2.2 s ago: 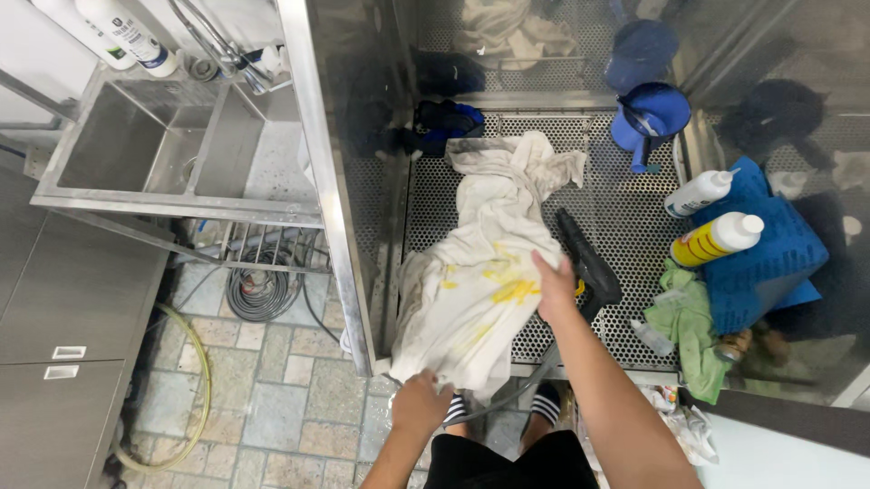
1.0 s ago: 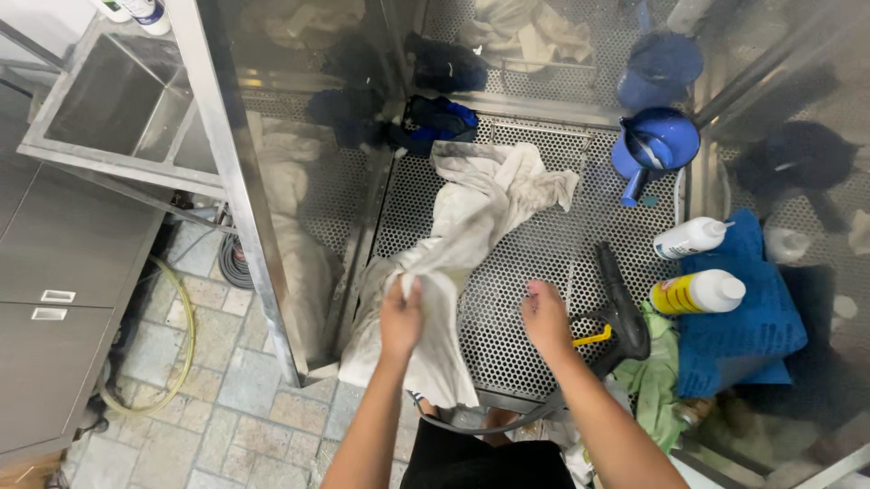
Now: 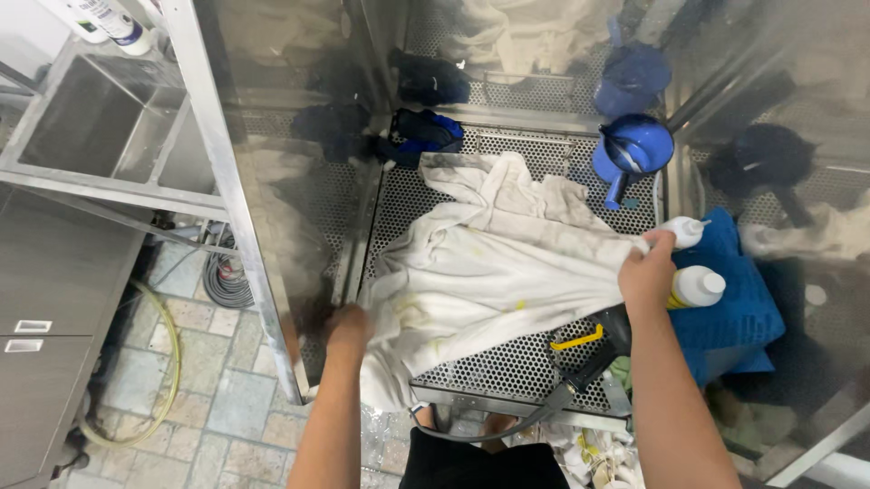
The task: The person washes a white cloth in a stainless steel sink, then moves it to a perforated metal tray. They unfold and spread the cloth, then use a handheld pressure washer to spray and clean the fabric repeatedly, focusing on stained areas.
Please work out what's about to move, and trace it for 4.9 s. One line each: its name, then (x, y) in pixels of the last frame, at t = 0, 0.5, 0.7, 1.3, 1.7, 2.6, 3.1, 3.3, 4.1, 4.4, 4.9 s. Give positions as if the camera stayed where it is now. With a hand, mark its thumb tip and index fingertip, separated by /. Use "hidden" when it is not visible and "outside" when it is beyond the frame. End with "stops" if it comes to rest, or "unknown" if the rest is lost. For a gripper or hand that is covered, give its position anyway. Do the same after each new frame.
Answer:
stained white cloth: (496, 272) (500, 262) (497, 261) (488, 258) (493, 256) (486, 242) (466, 276) (460, 281) (461, 303) (473, 296) (464, 292)
black pressure washer gun with yellow trigger: (612, 334) (612, 334) (612, 334) (612, 334) (612, 334) (612, 334) (616, 355) (627, 376) outside outside outside
left hand: (363, 303)/(351, 301) (453, 235)/(429, 206) (395, 232)/(383, 231) (373, 331)/(362, 322) (434, 216)/(404, 205) (457, 242)/(453, 222) (478, 360)/(483, 346) (475, 369)/(476, 361) (554, 408)/(545, 369) (579, 407)/(588, 386) (571, 415)/(579, 408)
right hand: (634, 250)/(649, 240) (586, 284)/(606, 259) (605, 276)/(613, 258) (578, 285)/(602, 268) (572, 208)/(590, 202) (589, 262)/(599, 242) (569, 376)/(607, 374) (580, 393)/(608, 392) outside (691, 488)/outside (614, 418)/(610, 440)

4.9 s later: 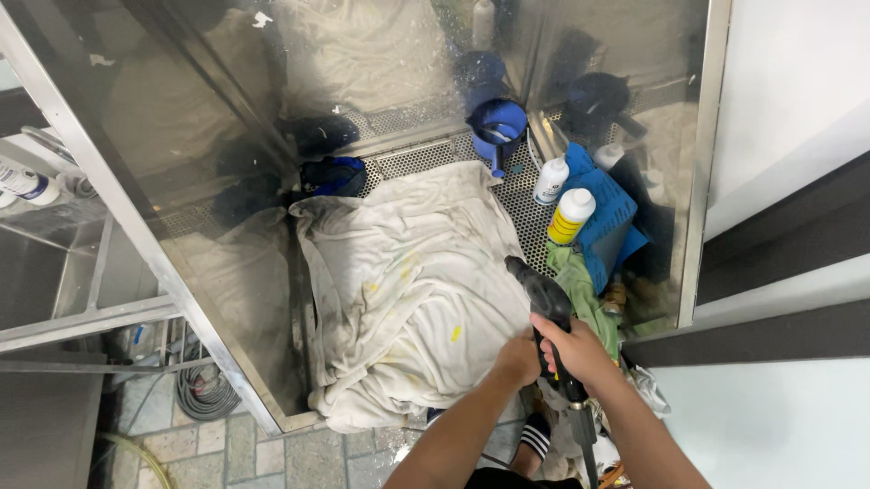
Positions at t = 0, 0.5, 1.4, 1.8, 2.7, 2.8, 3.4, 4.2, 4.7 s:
black pressure washer gun with yellow trigger: (549, 307) (554, 291) (488, 340) (475, 344) (486, 341) (490, 340) (547, 322) (545, 305) (547, 291)
left hand: (535, 356)/(540, 348) (532, 354)/(532, 351) (429, 265)/(429, 283) (440, 275)/(431, 293) (445, 266)/(442, 283) (455, 265)/(448, 282) (525, 358)/(526, 329) (524, 364)/(531, 344) (529, 374)/(527, 351)
right hand: (536, 316)/(543, 337) (543, 309)/(543, 323) (485, 384)/(481, 375) (473, 381)/(474, 382) (483, 378)/(484, 375) (485, 377)/(486, 374) (534, 350)/(540, 366) (532, 328)/(537, 343) (532, 314)/(535, 326)

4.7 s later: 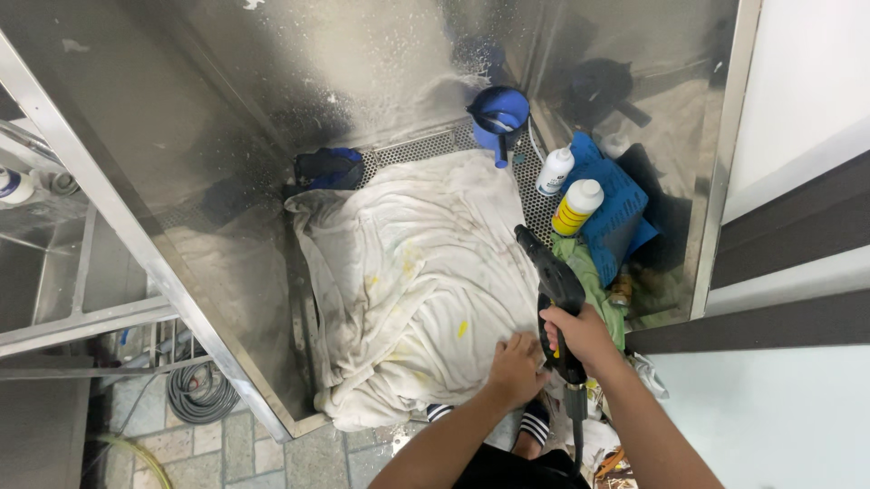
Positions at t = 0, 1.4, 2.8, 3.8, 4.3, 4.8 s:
black pressure washer gun with yellow trigger: (559, 288) (563, 291) (554, 240) (560, 243) (568, 278) (536, 272)
left hand: (541, 372)/(537, 349) (533, 390)/(544, 327) (524, 386)/(544, 325) (521, 384)/(543, 326) (520, 383)/(543, 327) (524, 380)/(536, 333)
right hand: (545, 313)/(549, 325) (553, 309)/(559, 324) (541, 261)/(546, 271) (549, 266)/(553, 275) (556, 300)/(563, 317) (528, 294)/(535, 310)

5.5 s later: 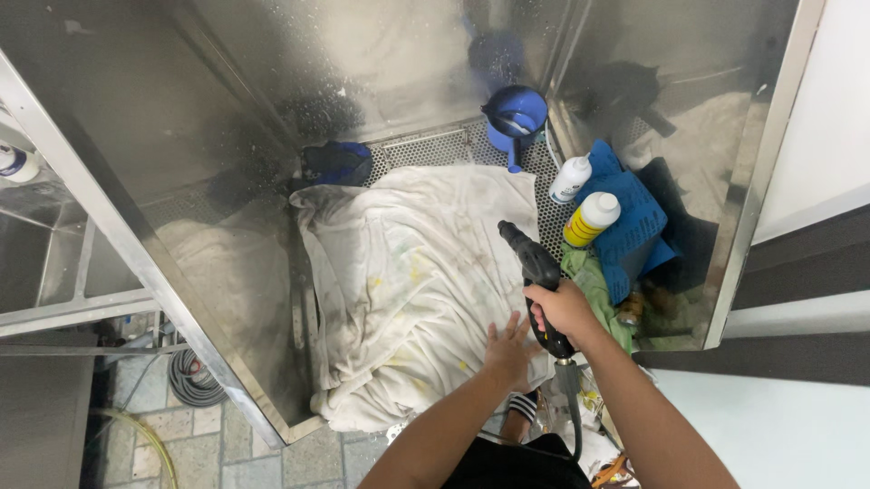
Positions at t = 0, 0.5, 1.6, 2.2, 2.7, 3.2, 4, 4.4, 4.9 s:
black pressure washer gun with yellow trigger: (540, 269) (532, 247) (549, 365) (532, 371) (523, 351) (518, 339) (524, 313) (551, 306) (547, 313)
left hand: (526, 394)/(542, 345) (523, 392)/(546, 339) (496, 347)/(459, 297) (486, 352)/(446, 309) (482, 351)/(437, 315) (479, 363)/(489, 318) (516, 384)/(513, 359) (539, 379)/(538, 370) (538, 362)/(541, 361)
right hand: (526, 289)/(530, 302) (521, 270)/(525, 280) (539, 397)/(552, 420) (519, 397)/(534, 421) (510, 376)/(522, 397) (503, 363)/(514, 379) (513, 340)/(521, 355) (542, 340)/(538, 333) (532, 337)/(536, 339)

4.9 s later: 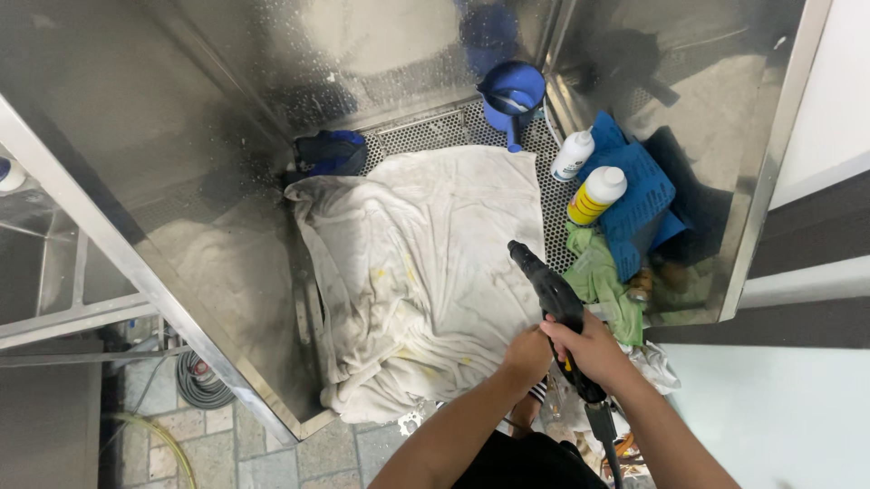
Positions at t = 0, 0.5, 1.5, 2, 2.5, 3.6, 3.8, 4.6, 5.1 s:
black pressure washer gun with yellow trigger: (559, 300) (543, 290) (556, 255) (602, 392) (601, 420) (584, 388) (576, 381) (562, 377) (577, 330)
left hand: (548, 348)/(552, 347) (543, 340)/(534, 300) (535, 347)/(519, 291) (553, 386)/(563, 350) (529, 384)/(552, 349) (529, 405)/(550, 351) (529, 402)/(545, 354) (527, 400)/(542, 351) (529, 402)/(552, 348)
right hand: (545, 325)/(548, 326) (532, 316)/(535, 319) (544, 282)/(544, 291) (587, 417)/(590, 426) (582, 444)/(589, 470) (566, 410)/(574, 432) (561, 408)/(569, 431) (547, 403)/(558, 425) (562, 353)/(568, 374)

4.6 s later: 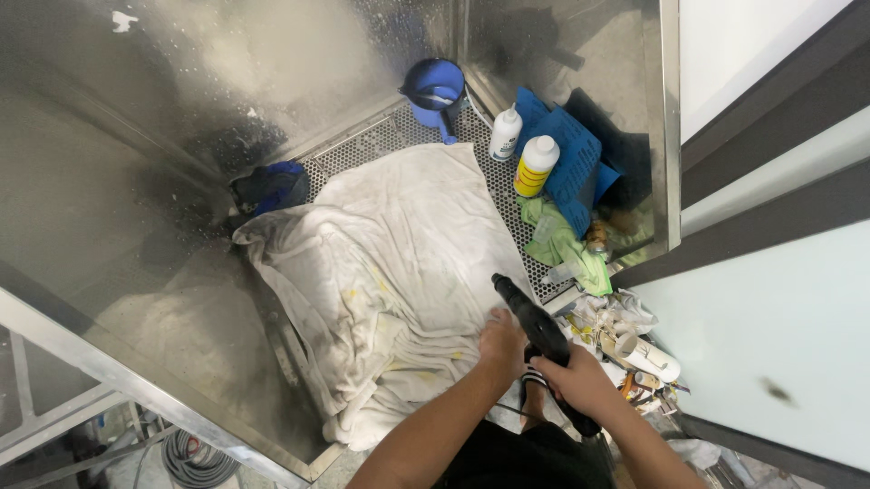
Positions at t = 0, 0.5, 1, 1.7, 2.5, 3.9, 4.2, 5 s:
black pressure washer gun with yellow trigger: (541, 333) (542, 286) (537, 244) (539, 214) (558, 275) (489, 347) (468, 323) (419, 260)
left hand: (521, 368)/(523, 318) (523, 369)/(529, 312) (522, 361)/(531, 310) (529, 367)/(532, 311) (463, 333)/(452, 306) (448, 344)/(435, 311) stops
right hand: (534, 361)/(550, 378) (534, 312)/(546, 329) (528, 268)/(536, 281) (530, 237)/(537, 245) (565, 303)/(574, 311) (484, 374)/(505, 392) (464, 354)/(483, 370) (415, 286)/(426, 295)

